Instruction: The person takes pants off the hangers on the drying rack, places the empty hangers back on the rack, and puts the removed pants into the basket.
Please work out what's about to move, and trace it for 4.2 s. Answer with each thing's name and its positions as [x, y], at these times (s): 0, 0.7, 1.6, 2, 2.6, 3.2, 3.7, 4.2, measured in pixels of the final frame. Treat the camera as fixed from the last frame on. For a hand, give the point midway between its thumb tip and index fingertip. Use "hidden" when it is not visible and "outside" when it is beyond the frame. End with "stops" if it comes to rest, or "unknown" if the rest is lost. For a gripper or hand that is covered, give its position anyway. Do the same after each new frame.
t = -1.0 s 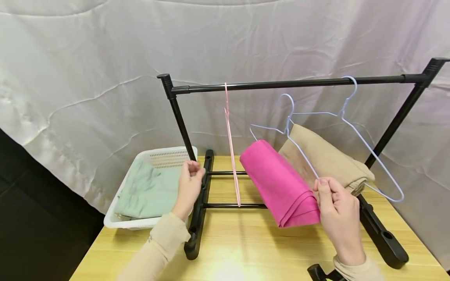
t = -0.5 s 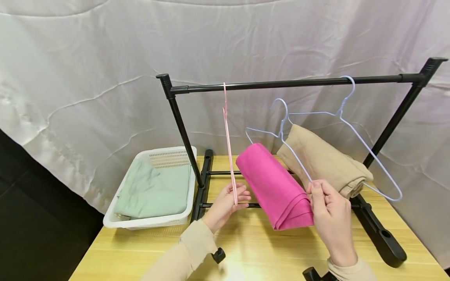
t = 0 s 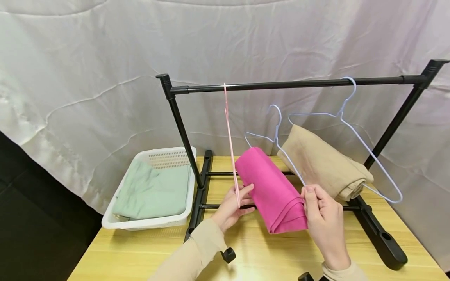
pink pants: [271, 190] [265, 193] [257, 199] [257, 199] [257, 199] [254, 197] [253, 198] [251, 205]
blue wire hanger: [278, 155] [272, 154] [266, 160] [266, 160] [263, 159] [263, 160] [265, 162] [264, 164]
left hand: [252, 186] [253, 180] [247, 180] [246, 180] [244, 180] [243, 176] [240, 175] [235, 183]
right hand: [305, 192] [301, 193] [292, 194] [293, 195] [293, 194] [293, 194] [293, 192] [298, 193]

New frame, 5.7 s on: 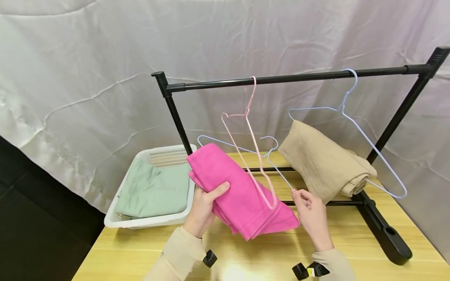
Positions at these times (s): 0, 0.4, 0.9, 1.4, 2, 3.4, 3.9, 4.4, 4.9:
pink pants: [238, 195] [235, 194] [229, 192] [219, 193] [202, 192] [156, 186] [134, 178] [136, 170] [144, 158]
blue wire hanger: [259, 165] [258, 166] [254, 166] [270, 172] [275, 170] [283, 163] stops
left hand: [225, 177] [222, 177] [222, 180] [208, 174] [190, 167] [155, 153] [139, 142] [141, 132] [143, 127]
right hand: [292, 194] [292, 195] [287, 196] [296, 194] [299, 193] [306, 190] stops

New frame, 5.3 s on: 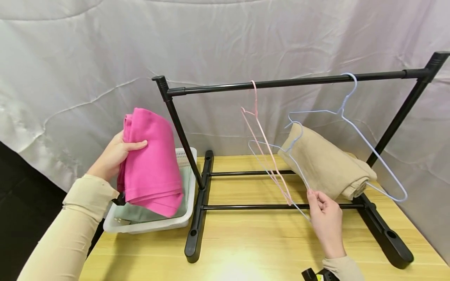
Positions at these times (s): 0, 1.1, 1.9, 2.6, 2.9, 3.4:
pink pants: [151, 163] [156, 185] [151, 190] stops
blue wire hanger: [285, 164] [283, 166] [292, 162] [294, 159] [295, 154] [296, 143]
left hand: [146, 136] [134, 170] [154, 142] [169, 114] [178, 111] [178, 122]
right hand: [308, 193] [306, 196] [308, 195] [312, 194] [314, 191] [314, 181]

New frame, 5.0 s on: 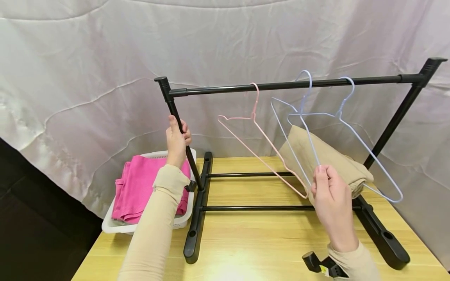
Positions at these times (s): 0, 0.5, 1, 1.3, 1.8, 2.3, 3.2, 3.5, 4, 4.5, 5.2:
blue wire hanger: [298, 133] [299, 127] [296, 128] [292, 132] [285, 133] [277, 136] [282, 136] [281, 138] [286, 140] stops
right hand: [317, 174] [317, 163] [313, 160] [310, 161] [302, 164] [294, 169] [299, 171] [304, 171] [315, 170] [323, 166] [349, 148]

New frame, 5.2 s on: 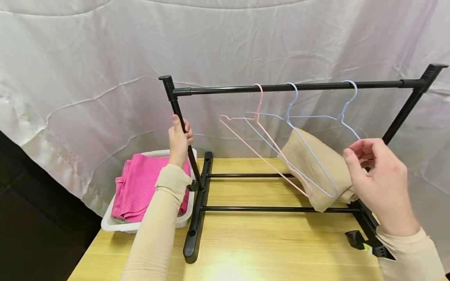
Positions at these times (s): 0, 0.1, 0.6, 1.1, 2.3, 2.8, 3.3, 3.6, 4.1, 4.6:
blue wire hanger: [345, 144] [345, 144] [345, 144] [344, 143] [343, 144] [347, 141] [350, 134] [347, 136] [341, 144] [335, 156]
beige pants: [321, 169] [321, 169] [321, 169] [321, 169] [322, 167] [324, 165] [326, 159] [322, 160] [319, 168] [317, 178]
right hand: [351, 150] [358, 149] [370, 145] [362, 154] [371, 167] [374, 165] [379, 162] [378, 165] [376, 174] [371, 184]

